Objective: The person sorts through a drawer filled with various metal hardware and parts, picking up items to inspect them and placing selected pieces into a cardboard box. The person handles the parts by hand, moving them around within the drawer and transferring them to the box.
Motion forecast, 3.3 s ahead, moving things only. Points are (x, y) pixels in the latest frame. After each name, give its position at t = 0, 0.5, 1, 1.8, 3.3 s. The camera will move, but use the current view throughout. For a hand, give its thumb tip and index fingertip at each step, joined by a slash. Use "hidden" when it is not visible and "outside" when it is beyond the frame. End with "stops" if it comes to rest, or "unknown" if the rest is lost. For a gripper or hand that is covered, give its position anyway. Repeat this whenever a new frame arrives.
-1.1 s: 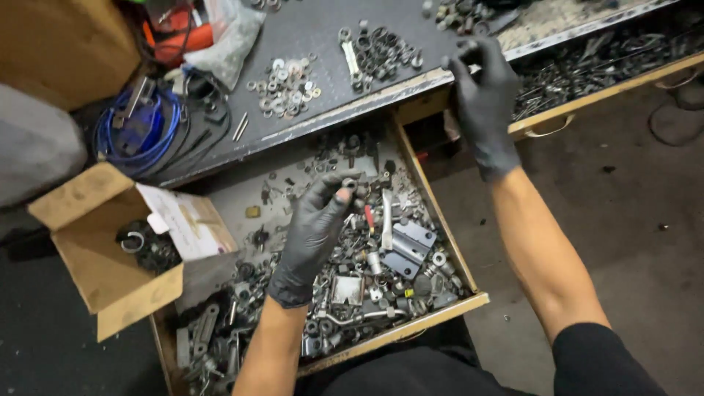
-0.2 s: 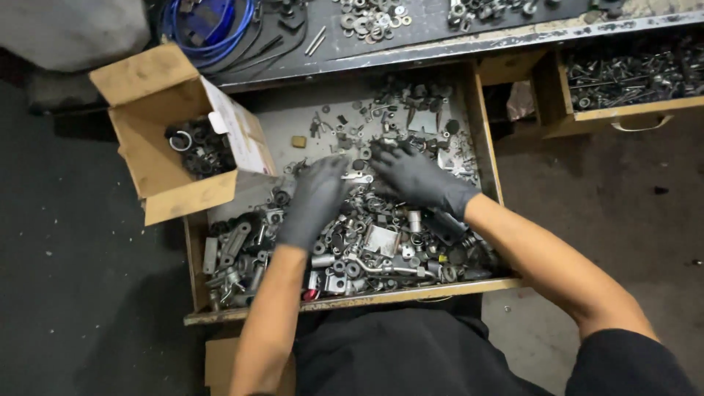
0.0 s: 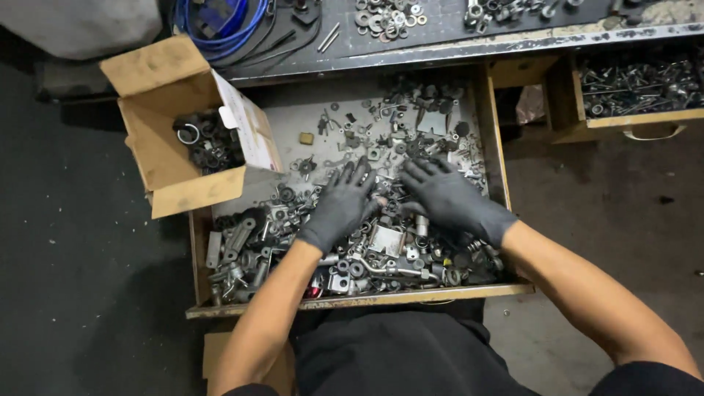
left hand: (380, 207)/(374, 175) (363, 251)/(358, 222) (322, 192)/(326, 178) (350, 210)/(350, 197) (352, 186)/(360, 195)
right hand: (399, 209)/(398, 175) (386, 183)/(374, 172) (384, 174)/(382, 164) (383, 197)/(381, 190) (507, 190)/(516, 178)

